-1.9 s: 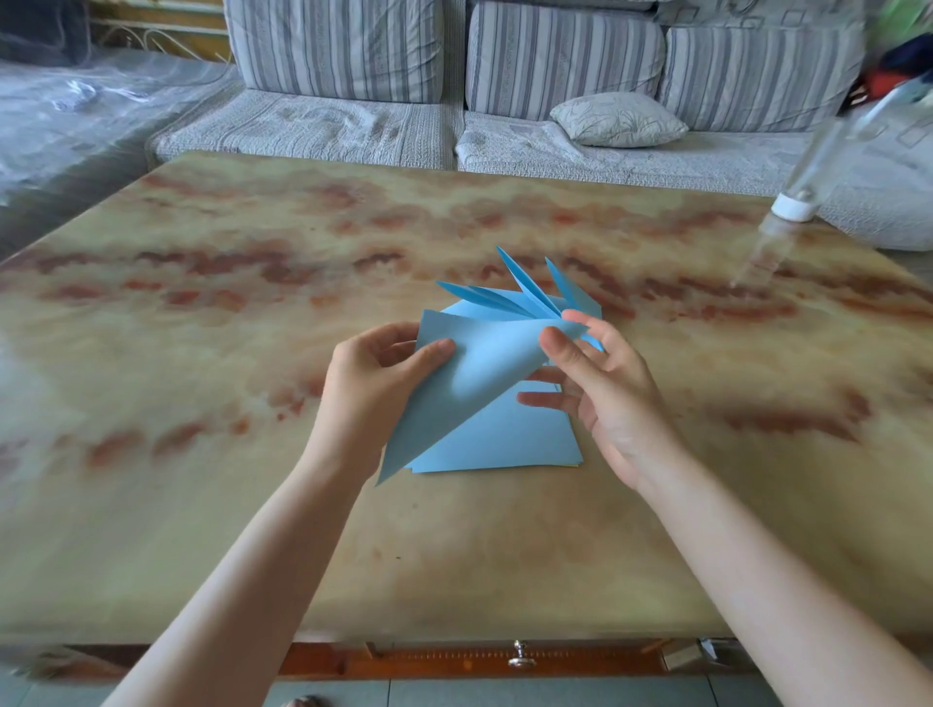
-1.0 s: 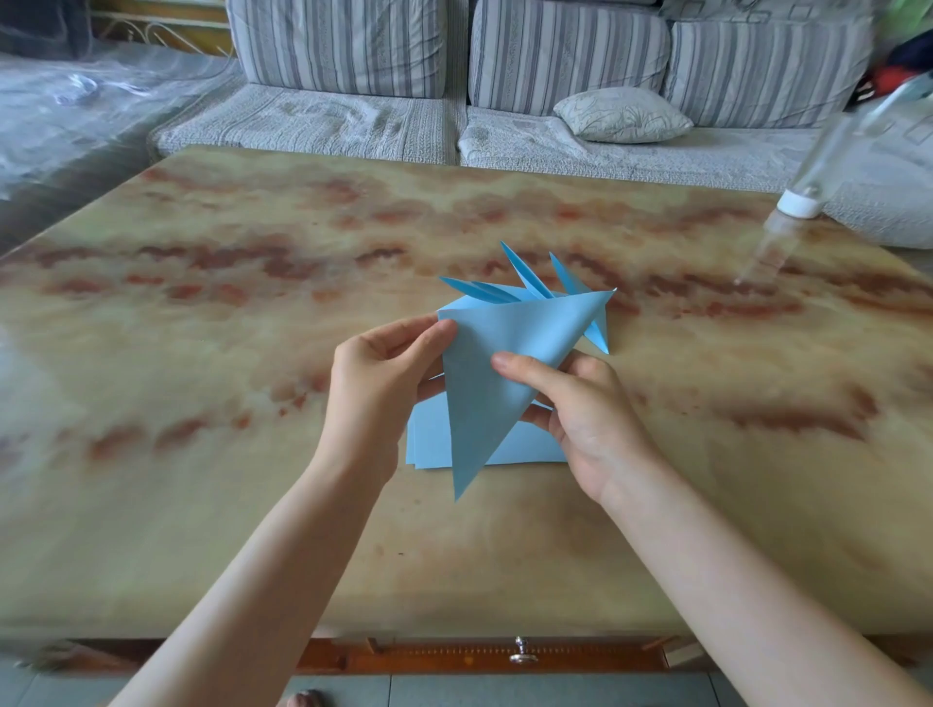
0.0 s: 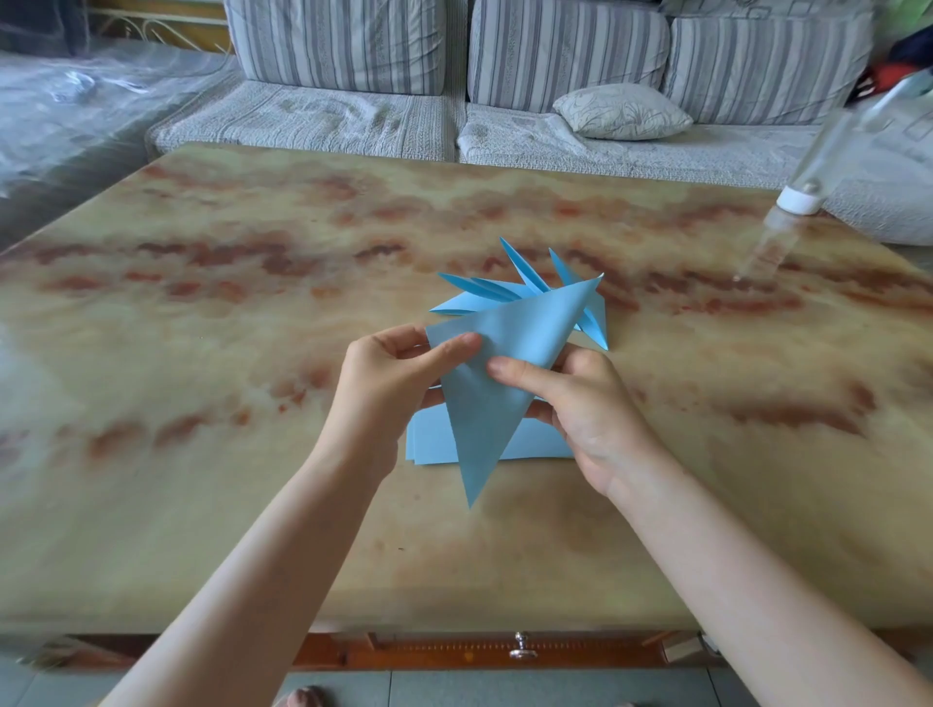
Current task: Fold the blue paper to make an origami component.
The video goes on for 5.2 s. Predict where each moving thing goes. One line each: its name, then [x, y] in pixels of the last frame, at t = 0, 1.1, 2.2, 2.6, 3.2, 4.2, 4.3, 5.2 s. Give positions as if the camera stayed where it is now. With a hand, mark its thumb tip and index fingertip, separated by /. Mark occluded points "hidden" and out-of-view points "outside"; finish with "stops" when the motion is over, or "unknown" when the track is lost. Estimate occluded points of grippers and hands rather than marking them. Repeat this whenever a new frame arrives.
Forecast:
light blue origami paper: [499, 361] [479, 338] [471, 327] [460, 319] [440, 311] [417, 304] stops
left hand: [478, 336]/[474, 335] [446, 320]/[456, 318] [437, 315]/[445, 315] [422, 308]/[430, 307] [407, 300]/[410, 310] [382, 292]/[389, 297] stops
right hand: [491, 361]/[487, 346] [509, 339]/[505, 346] [494, 351]/[489, 365] [481, 360]/[477, 377] [472, 379]/[464, 401] [459, 418]/[451, 439] [458, 418]/[453, 438] [468, 407]/[462, 428]

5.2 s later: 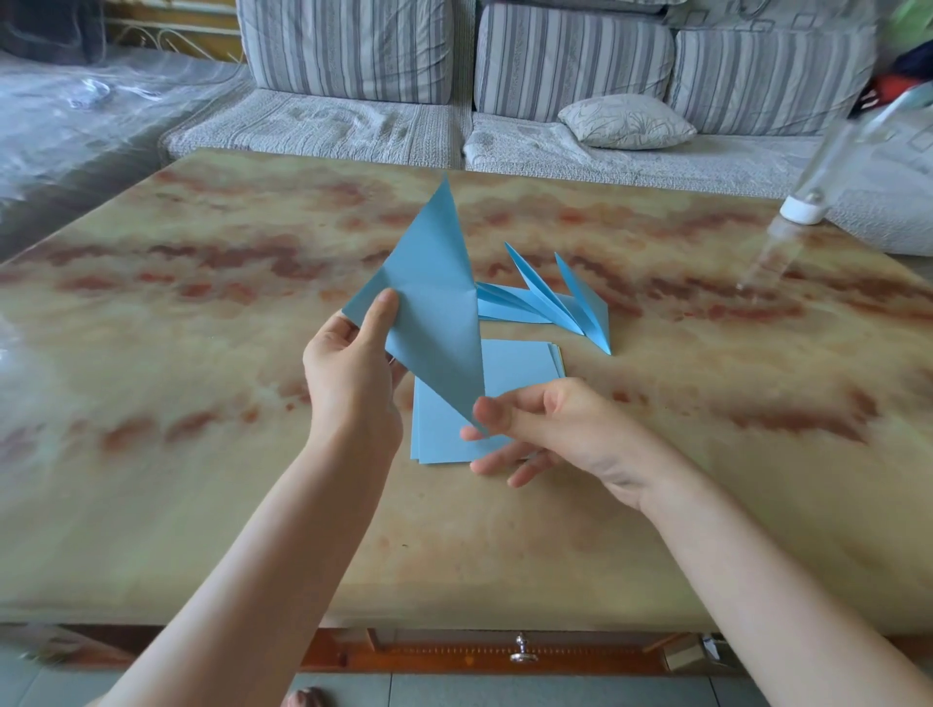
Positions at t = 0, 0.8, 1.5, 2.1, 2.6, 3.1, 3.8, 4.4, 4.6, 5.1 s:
light blue origami paper: [427, 305] [494, 364] [501, 372] [503, 378] [505, 380] [507, 385] [485, 355] [481, 391] [478, 385] [484, 353]
left hand: [395, 294]/[396, 306] [463, 330]/[468, 330] [473, 339]/[475, 339] [476, 343]/[481, 342] [480, 343]/[484, 341] [485, 348]/[488, 345] [452, 327]/[454, 330] [487, 355]/[483, 347] [476, 350]/[473, 345] [475, 346]/[487, 346]
right hand: [472, 407]/[466, 428] [532, 333]/[534, 344] [553, 318]/[542, 328] [577, 313]/[575, 315] [582, 303]/[578, 305] [594, 300]/[590, 303] [531, 334]/[518, 350] [510, 368]/[507, 376] [521, 382]/[513, 336] [506, 374]/[517, 379]

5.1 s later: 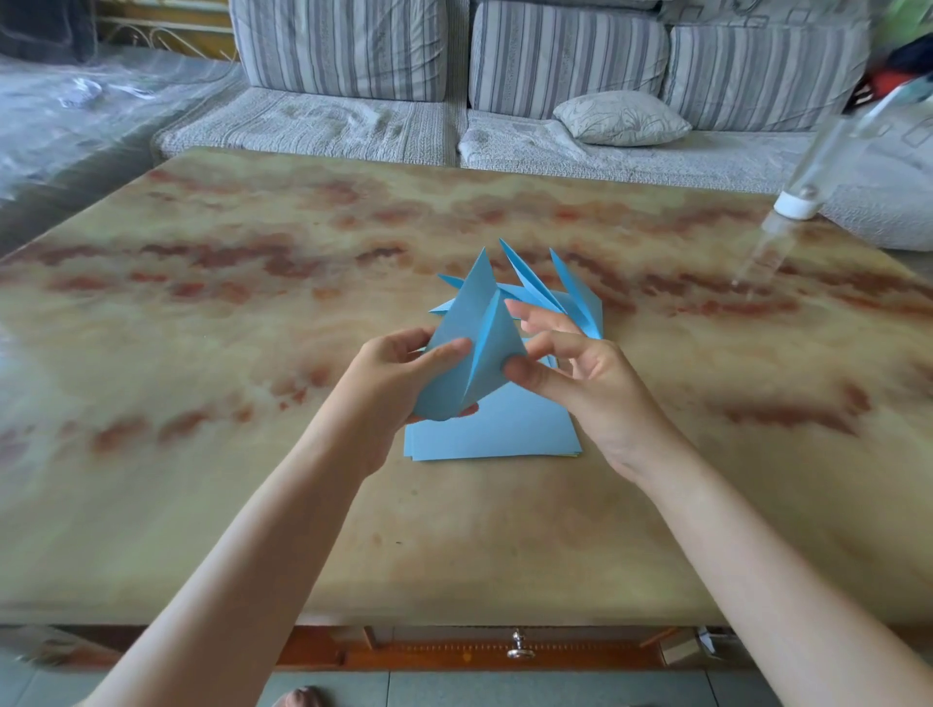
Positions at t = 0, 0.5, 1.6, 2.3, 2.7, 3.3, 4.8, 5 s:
light blue origami paper: [475, 350] [488, 342] [493, 383] [502, 384] [504, 384] [497, 347] stops
left hand: [467, 343]/[479, 342] [496, 325]/[507, 345] [463, 328]/[466, 304] [460, 309]/[474, 308] [457, 309]/[471, 311] [429, 293]/[441, 299] [423, 300]/[438, 304] [427, 302]/[442, 306]
right hand: [498, 370]/[509, 375] [512, 338]/[515, 335] [498, 352]/[500, 342] [504, 342]/[505, 342] [502, 339]/[505, 341] [513, 328]/[509, 333] [539, 311]/[519, 316] [527, 319]/[526, 322]

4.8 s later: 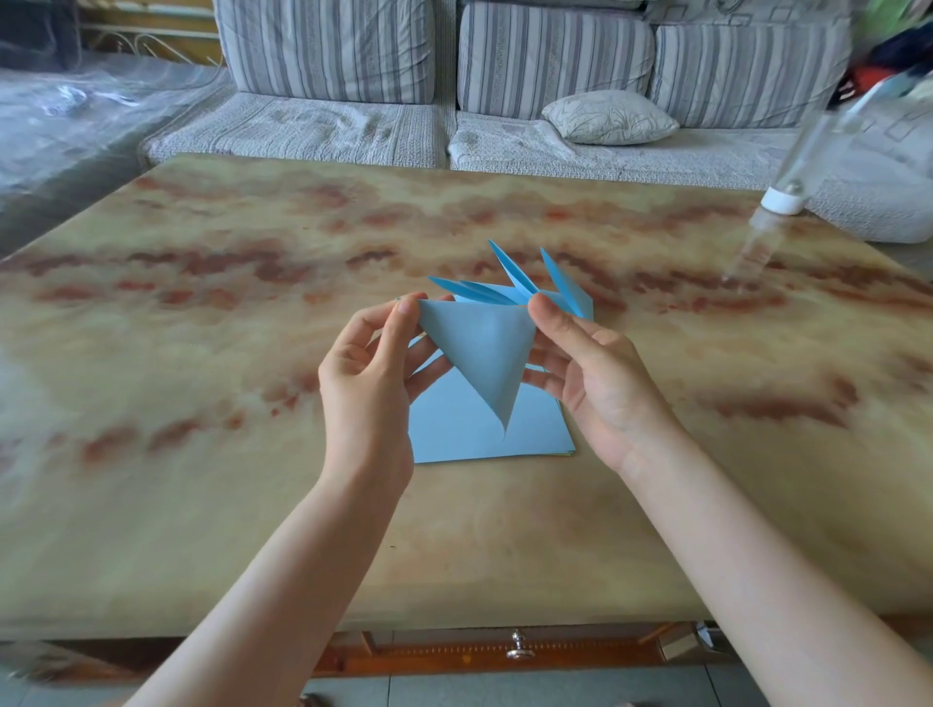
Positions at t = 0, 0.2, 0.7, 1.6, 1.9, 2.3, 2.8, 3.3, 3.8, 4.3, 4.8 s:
light blue origami paper: [488, 344] [489, 345] [500, 355] [492, 360] [493, 391] [491, 401] [494, 392] [474, 412] [467, 400] [463, 394] [451, 386]
left hand: [413, 303]/[427, 307] [417, 305]/[432, 309] [426, 325]/[440, 326] [406, 310]/[428, 318] [493, 349]/[484, 353] [481, 364]/[476, 368] [477, 362]/[475, 370] [485, 348]/[480, 361] [470, 338]/[467, 349] [461, 333]/[459, 344] [451, 325]/[448, 338]
right hand: [528, 311]/[509, 317] [517, 320]/[516, 323] [523, 322]/[525, 327] [517, 328]/[519, 332] [500, 347]/[502, 346] [496, 357]/[503, 354] [503, 362]/[509, 360] [487, 373]/[487, 377] [488, 376]/[492, 387] [493, 378]/[501, 396] [500, 375]/[499, 389]

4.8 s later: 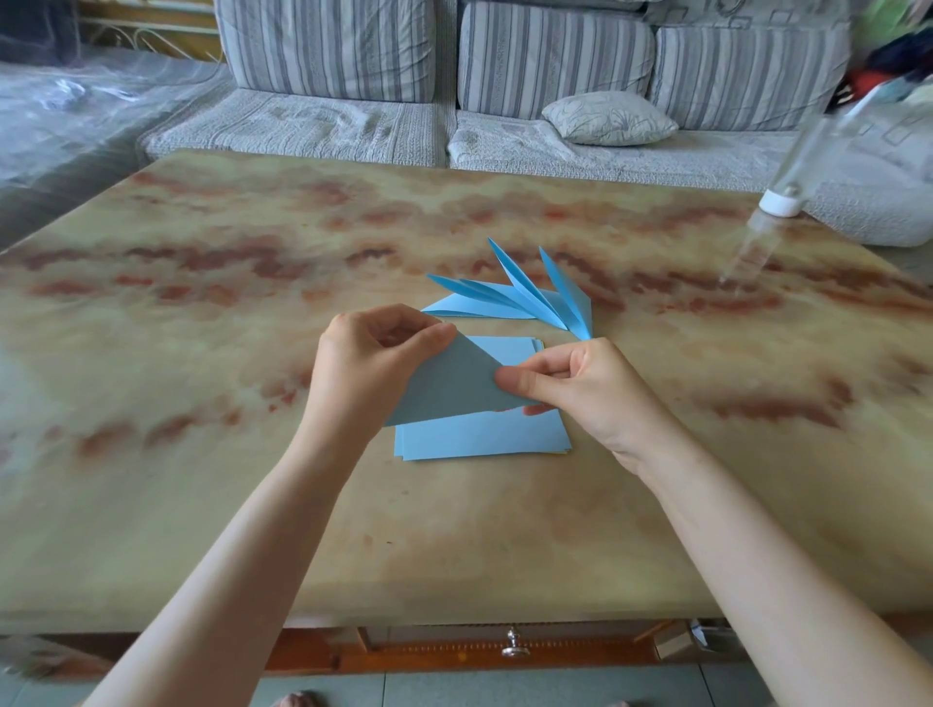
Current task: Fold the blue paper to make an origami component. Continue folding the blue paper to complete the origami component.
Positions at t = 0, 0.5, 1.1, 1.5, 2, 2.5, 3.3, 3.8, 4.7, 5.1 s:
light blue origami paper: [449, 383] [439, 383] [439, 384] [437, 381] [471, 395] [494, 412] [533, 391] [544, 360] [619, 325] [617, 307]
light blue origami paper: [481, 430] [481, 430] [481, 430] [481, 430] [481, 430] [481, 430] [481, 430] [481, 430] [490, 393] [498, 402]
left hand: [449, 323]/[446, 336] [437, 318]/[437, 333] [439, 321]/[435, 332] [433, 317]/[430, 333] [480, 339]/[474, 347] [495, 350]/[493, 367] [475, 384]/[467, 397] [453, 377]/[445, 390] [488, 451]/[499, 398] [479, 392]/[478, 397]
right hand: [498, 373]/[497, 387] [496, 380]/[496, 397] [503, 385]/[505, 411] [509, 385]/[505, 401] [496, 376]/[502, 371] [494, 366]/[503, 363] [533, 342]/[539, 342] [564, 359]/[570, 352] [632, 333]/[667, 318] [505, 361]/[489, 359]

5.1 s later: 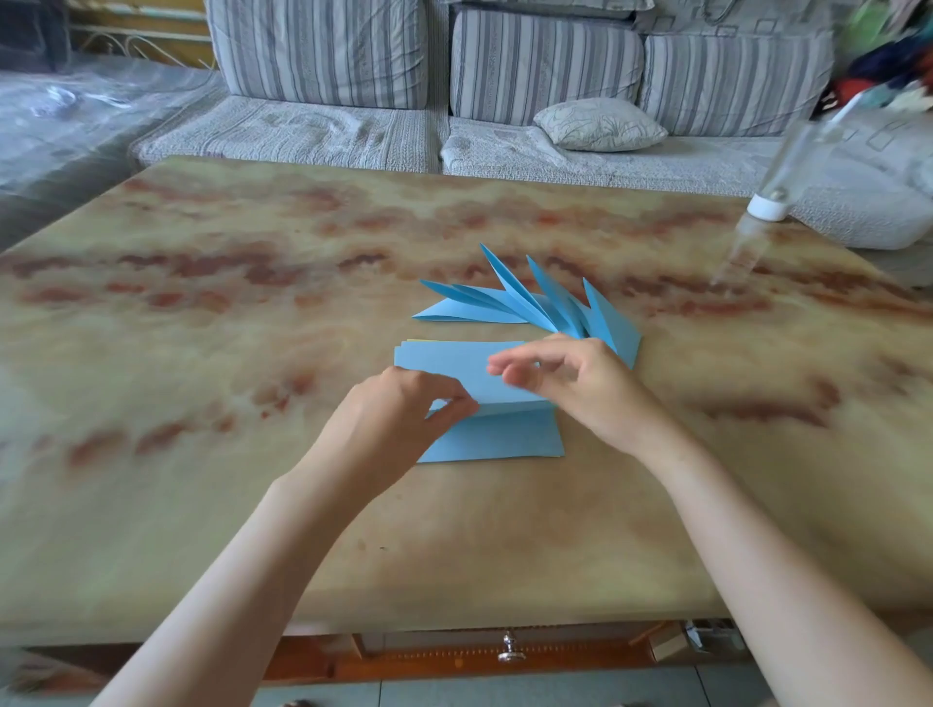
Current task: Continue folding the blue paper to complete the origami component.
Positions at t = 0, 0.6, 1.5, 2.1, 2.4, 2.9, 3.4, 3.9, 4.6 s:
light blue origami paper: [488, 407] [467, 328] [460, 318] [465, 336] [467, 346] [452, 373] [448, 339] [471, 352] [473, 352]
left hand: [471, 396]/[471, 401] [379, 299]/[390, 333] [401, 348]/[420, 336] [447, 351]/[437, 325] [448, 360]/[443, 351] [438, 342]/[444, 329] [424, 329]/[429, 323] [418, 320]/[425, 302] [418, 322]/[424, 309]
right hand: [497, 365]/[482, 363] [510, 347]/[509, 329] [528, 339]/[526, 333] [526, 329]/[532, 325] [527, 330]/[533, 316] [510, 335]/[520, 316] [474, 351]/[465, 355] [485, 349]/[476, 349] [489, 350]/[478, 346]

